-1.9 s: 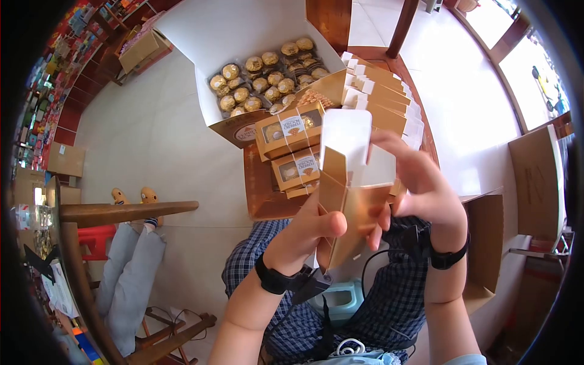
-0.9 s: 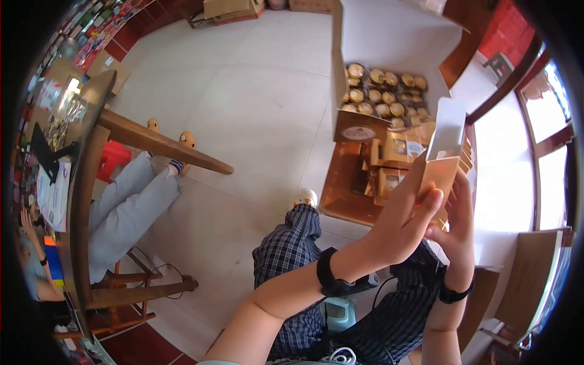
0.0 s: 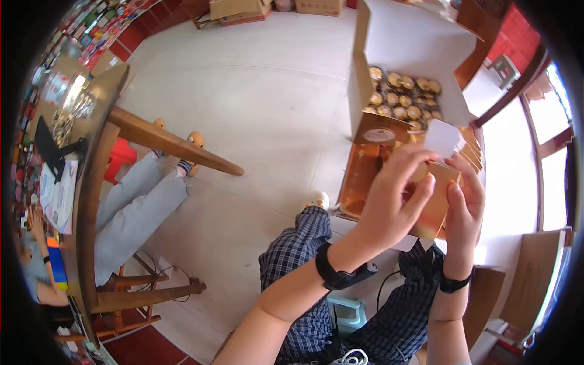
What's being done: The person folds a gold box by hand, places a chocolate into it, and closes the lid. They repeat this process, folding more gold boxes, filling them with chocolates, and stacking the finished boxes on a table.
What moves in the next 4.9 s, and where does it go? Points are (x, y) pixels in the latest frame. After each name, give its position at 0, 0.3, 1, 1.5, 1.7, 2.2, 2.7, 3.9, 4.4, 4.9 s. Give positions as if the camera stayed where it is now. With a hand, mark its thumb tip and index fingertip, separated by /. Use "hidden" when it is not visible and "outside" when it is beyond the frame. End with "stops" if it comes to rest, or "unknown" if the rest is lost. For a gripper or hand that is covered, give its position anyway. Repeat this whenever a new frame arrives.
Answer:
gold window gift box: (433, 199) (444, 202) (461, 226) (457, 226) (456, 227) (451, 227) (455, 223) (338, 107) (356, 110) (431, 149)
clear pack of gold chocolates: (432, 117) (432, 117) (432, 117) (432, 117) (432, 117) (432, 117) (432, 117) (433, 117) (465, 102) (487, 183)
left hand: (431, 176)/(436, 157) (441, 177)/(440, 146) (463, 208)/(463, 189) (467, 216)/(464, 179) (464, 218)/(464, 177) (457, 210)/(461, 190) (455, 203)/(459, 185) (304, 107)/(304, 93) (332, 116)/(325, 91) (422, 135)/(409, 107)
right hand: (451, 185)/(450, 158) (459, 186)/(466, 158) (478, 200)/(476, 195) (470, 199)/(467, 192) (471, 197)/(467, 195) (469, 201)/(463, 198) (469, 214)/(468, 191) (438, 133)/(432, 120) (464, 100)/(458, 81) (496, 194)/(490, 178)

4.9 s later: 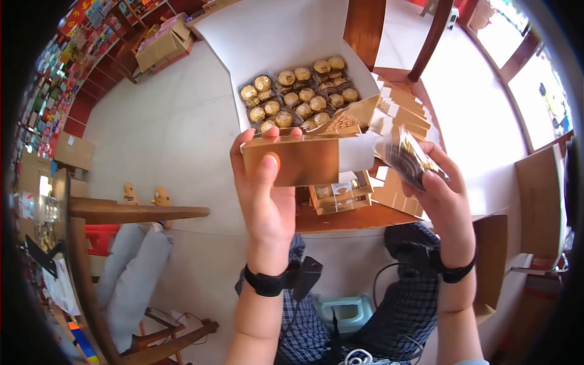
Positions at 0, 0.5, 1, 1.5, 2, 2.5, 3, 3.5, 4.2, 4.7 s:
gold window gift box: (294, 161) (341, 165) (365, 172) (402, 221) (393, 225) (393, 200) (392, 199) (394, 205) (397, 212) (401, 216)
clear pack of gold chocolates: (411, 159) (407, 166) (425, 161) (416, 187) (397, 196) hidden hidden hidden hidden hidden
left hand: (264, 155)/(252, 126) (327, 161)/(301, 124) (334, 193)/(315, 140) (405, 237)/(399, 202) (399, 224)/(396, 207) (380, 185)/(369, 151) (374, 183)/(375, 160) (377, 188)/(381, 163) (384, 199)/(387, 171) (391, 205)/(399, 169)
right hand: (423, 173)/(414, 150) (420, 162)/(413, 161) (444, 160)/(431, 138) (430, 189)/(431, 173) (418, 200)/(412, 194) (396, 190)/(398, 143) (394, 184)/(390, 156) (396, 189)/(399, 165) (399, 183)/(400, 178) (410, 177)/(409, 185)

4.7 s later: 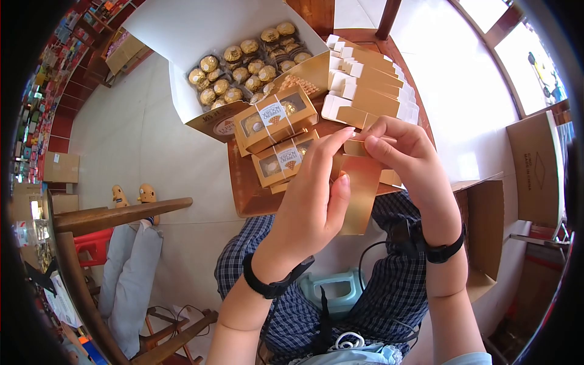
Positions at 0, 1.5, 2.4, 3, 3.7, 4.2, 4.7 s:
gold window gift box: (356, 190) (360, 202) (304, 155) (292, 149) stops
gold window gift box: hidden hidden (367, 153) (369, 157) (379, 152) (322, 181) (333, 191)
left hand: (343, 177)/(348, 132) (353, 183)/(356, 149) (353, 194)/(370, 184) (341, 190)/(353, 179) (357, 201)/(364, 183) (366, 216)/(357, 153) (371, 241)/(375, 177)
right hand: (366, 140)/(367, 150) (379, 169)/(372, 163) (348, 162)/(337, 121) (368, 162)/(370, 128) (392, 134)/(394, 130) (361, 170)/(368, 115) (354, 211)/(331, 140)

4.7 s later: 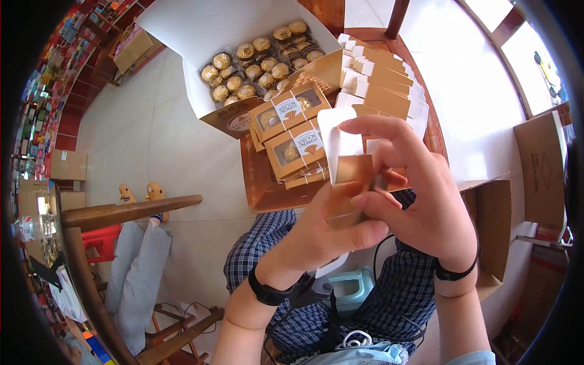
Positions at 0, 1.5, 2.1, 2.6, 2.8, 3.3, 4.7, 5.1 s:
gold window gift box: (351, 182) (376, 209) (347, 159) (349, 169) (354, 175) (350, 195) (367, 205) (370, 209)
left hand: (389, 231)/(390, 170) (365, 249)/(393, 171) (349, 181)/(364, 157) (343, 184)/(282, 105) (346, 184)/(310, 107) (338, 177)/(327, 142) (370, 195)/(356, 152) (375, 194)/(366, 141)
right hand: (371, 203)/(350, 133) (415, 209)/(375, 169) (349, 180)/(363, 118) (364, 191)/(368, 93) (371, 178)/(365, 104) (367, 178)/(360, 132) (376, 169)/(371, 150) (382, 164)/(379, 160)

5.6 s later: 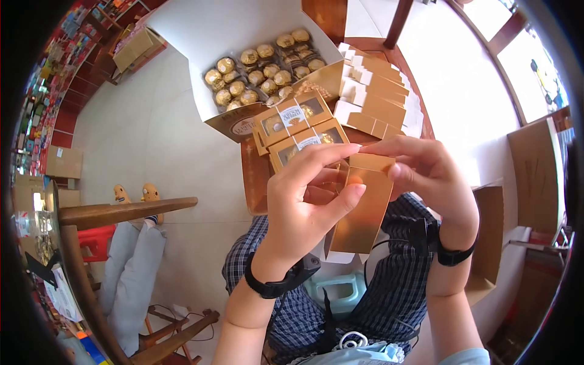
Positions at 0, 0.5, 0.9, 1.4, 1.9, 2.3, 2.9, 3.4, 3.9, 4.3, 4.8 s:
gold window gift box: (361, 205) (341, 213) (342, 209) (350, 217) (349, 212) (349, 211) (189, 154) (152, 169) (176, 160) (196, 146) (270, 129)
clear pack of gold chocolates: (276, 82) (276, 82) (276, 82) (276, 82) (276, 82) (276, 82) (276, 82) (276, 82) (276, 78) (343, 104) (400, 125)
left hand: (364, 187)/(351, 146) (342, 189)/(343, 161) (335, 184)/(323, 156) (347, 192)/(338, 163) (350, 188)/(345, 164) (350, 189)/(336, 163) (144, 159)/(191, 117) (125, 178)/(142, 153) (136, 163)/(150, 136) (142, 163)/(153, 122) (188, 156)/(216, 118)
right hand: (381, 166)/(367, 158) (370, 176)/(353, 157) (364, 171)/(368, 152) (375, 191)/(382, 162) (377, 166)/(374, 168) (376, 185)/(370, 174) (283, 67)/(275, 55) (281, 84)/(275, 68) (283, 81)/(281, 66) (332, 110)/(335, 73) (419, 121)/(386, 98)

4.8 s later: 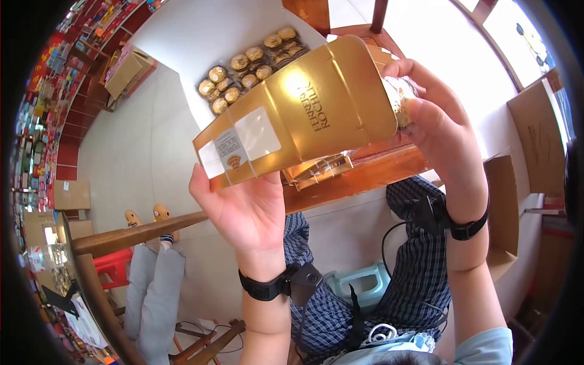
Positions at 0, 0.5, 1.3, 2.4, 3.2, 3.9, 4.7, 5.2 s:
gold window gift box: (269, 128) (279, 148) (301, 153) (350, 149) (413, 165) (348, 175) (343, 184) (360, 187)
clear pack of gold chocolates: (400, 102) (415, 106) (336, 141) (359, 143) hidden hidden hidden hidden
left hand: (190, 168)/(212, 125) (201, 179)/(203, 139) (235, 172)/(225, 128) (317, 164)/(294, 116) (334, 161)/(392, 151) (340, 184)/(295, 112) (328, 163)/(310, 134) (352, 171)/(340, 136)
right hand: (418, 93)/(381, 78) (419, 120)/(402, 95) (409, 121)/(397, 95) (388, 121)/(372, 104) (441, 151)/(367, 78) (352, 189)/(343, 98) (347, 160)/(341, 122) (355, 147)/(360, 137)

